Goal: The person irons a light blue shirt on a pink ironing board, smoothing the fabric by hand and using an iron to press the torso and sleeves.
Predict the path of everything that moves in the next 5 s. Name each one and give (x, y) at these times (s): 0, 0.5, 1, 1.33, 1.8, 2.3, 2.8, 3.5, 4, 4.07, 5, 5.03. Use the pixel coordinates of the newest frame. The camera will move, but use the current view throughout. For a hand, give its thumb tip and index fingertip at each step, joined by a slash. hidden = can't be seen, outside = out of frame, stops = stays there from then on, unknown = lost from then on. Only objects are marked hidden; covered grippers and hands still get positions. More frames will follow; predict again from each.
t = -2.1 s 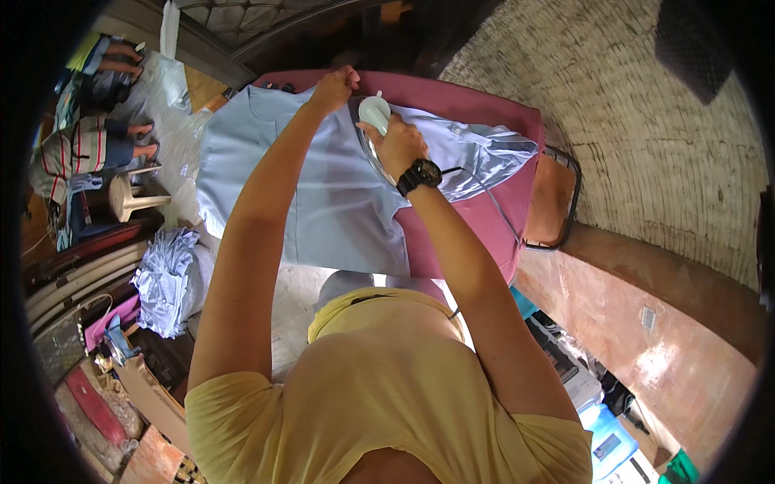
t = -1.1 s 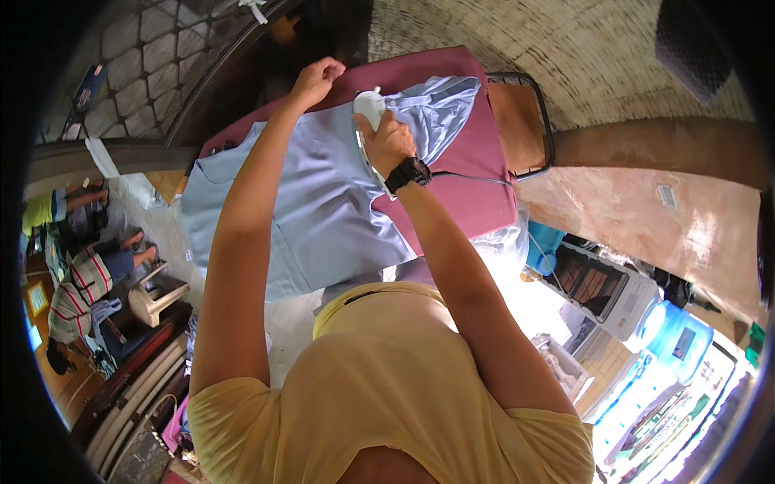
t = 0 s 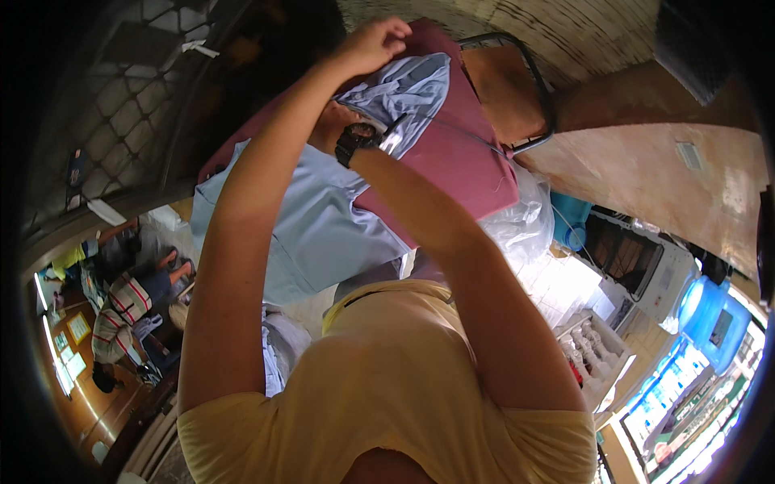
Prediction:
white clothes iron: (369, 131) (293, 130) (306, 163) (261, 143) (290, 166) (268, 158) (318, 135) (508, 97) (518, 89) (519, 90) (494, 135) (494, 135)
light blue button shirt: (312, 212) (312, 212) (311, 208) (308, 206) (306, 209) (310, 208) (310, 208) (288, 226) (302, 240) (300, 226) (183, 399) (183, 407)
left hand: (398, 49)/(402, 35) (256, 128)/(254, 122) (274, 133)/(268, 132) (258, 138)/(253, 133) (261, 146)/(253, 143) (254, 131)/(254, 136) (256, 131)/(252, 137) (299, 153)/(291, 159) (277, 238)/(271, 232) (274, 242)/(277, 234) (127, 450)/(116, 428) (126, 463)/(113, 442)
right hand: (296, 130)/(312, 115) (277, 131)/(309, 114) (300, 162)/(324, 144) (252, 137)/(281, 122) (293, 162)/(313, 140) (269, 145)/(293, 129) (321, 115)/(349, 109) (503, 51)/(528, 77) (511, 51)/(532, 71) (509, 50)/(525, 72) (253, 256)/(213, 221) (243, 270)/(203, 239)

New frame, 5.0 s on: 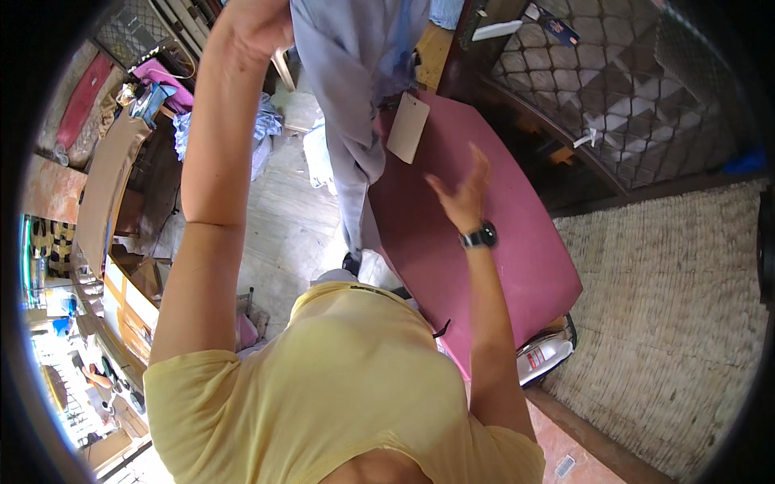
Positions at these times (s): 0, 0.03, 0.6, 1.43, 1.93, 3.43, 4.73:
light blue button shirt: (354, 79) (346, 75) (243, 95) (385, 52) (424, 132) (438, 184) (443, 192)
right hand: (436, 175)/(477, 147) (421, 162)/(462, 131) (419, 133)/(415, 126) (606, 83)/(605, 63) (592, 220)/(598, 206) (494, 243)/(496, 234) (507, 266)/(515, 268)

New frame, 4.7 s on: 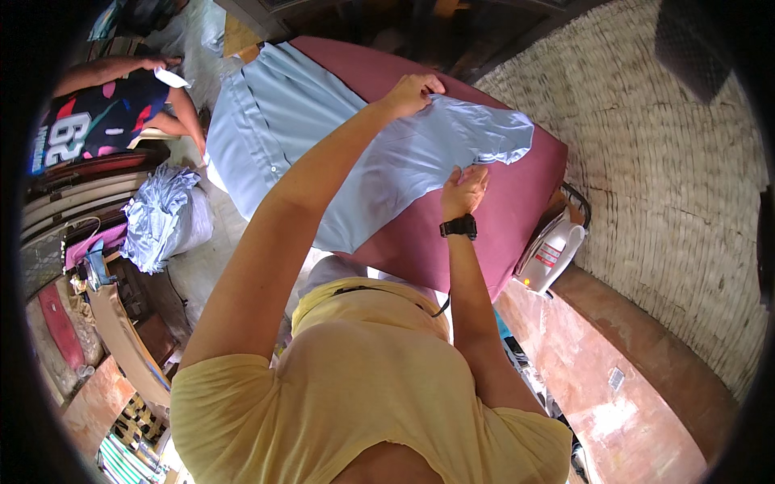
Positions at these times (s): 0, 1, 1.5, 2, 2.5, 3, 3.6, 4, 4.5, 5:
left hand: (427, 97)/(440, 91) (376, 110)/(373, 103) (403, 139)/(406, 108) (427, 161)/(437, 144) (429, 163)/(443, 141) (429, 164)/(445, 143) (427, 163)/(443, 140) (415, 197)/(424, 175) (389, 217)/(413, 191) (423, 151)/(435, 133)
right hand: (458, 170)/(467, 168) (415, 124)/(417, 103) (420, 128)/(430, 104) (469, 157)/(484, 165) (441, 166)/(451, 178) (432, 171)/(449, 174) (414, 182)/(431, 186) (421, 187)/(437, 187) (424, 141)/(428, 124) (421, 154)/(433, 125)

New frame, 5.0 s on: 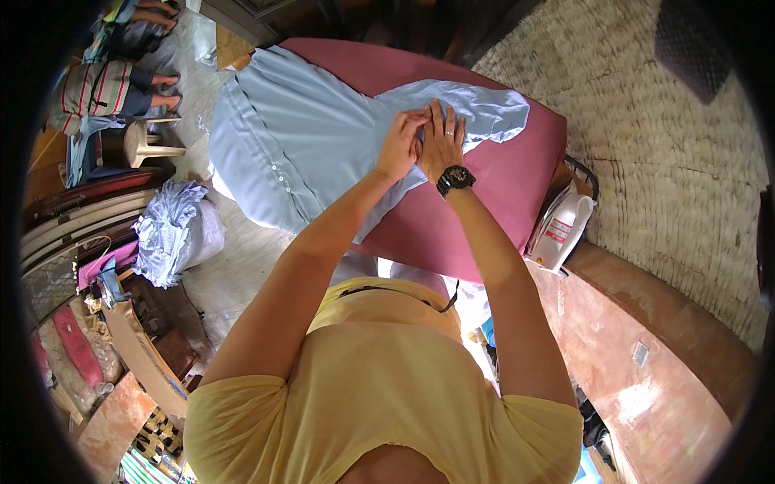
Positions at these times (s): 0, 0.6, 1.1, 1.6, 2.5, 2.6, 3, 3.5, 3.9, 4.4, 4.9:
white clothes iron: (561, 227) (560, 227) (424, 168) (425, 166) (437, 116) (431, 125) (431, 126) (405, 153) (410, 132) (404, 136) (397, 138)
light blue button shirt: (327, 139) (331, 139) (325, 151) (338, 153) (332, 151) (330, 151) (327, 150) (322, 150) stops
left hand: (421, 136)/(431, 117) (450, 163)/(457, 131) (438, 81)/(446, 84) (470, 103)/(469, 84) (430, 79)/(434, 76) (427, 83)/(432, 78) (429, 84)/(429, 79) (427, 72)/(430, 73) (410, 71)/(415, 71) (387, 96)/(386, 88) (365, 99)/(363, 89)
right hand: (421, 140)/(429, 110) (573, 207)/(579, 220) (436, 131)/(440, 152) (439, 138)/(434, 162) (451, 84)/(452, 110) (445, 91)/(448, 114) (447, 89)/(450, 112) (409, 120)/(419, 135) (413, 93)/(426, 115) (398, 104)/(416, 124) (385, 105)/(402, 117)

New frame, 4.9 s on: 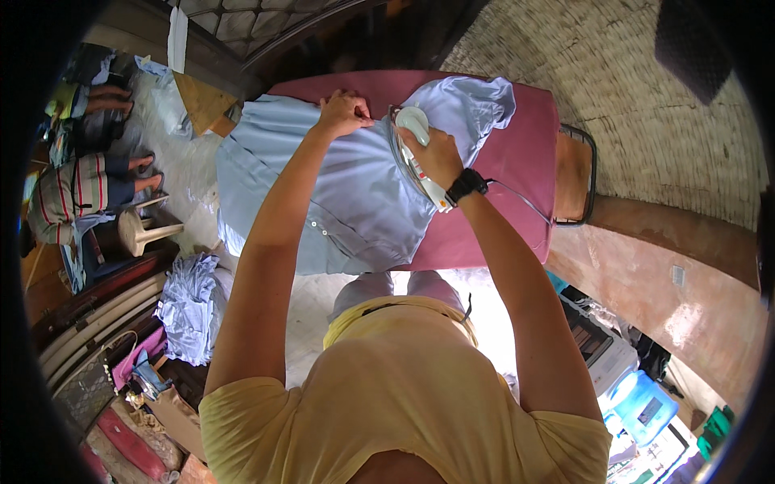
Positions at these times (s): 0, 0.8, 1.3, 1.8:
white clothes iron: (420, 155) (434, 174) (417, 150) (442, 209)
left hand: (369, 125)/(364, 116) (367, 125)/(356, 117) (357, 112)/(352, 112) (369, 107)/(354, 110)
right hand: (400, 126)/(415, 133) (412, 155)/(423, 151) (389, 134)/(412, 132) (426, 193)/(438, 189)

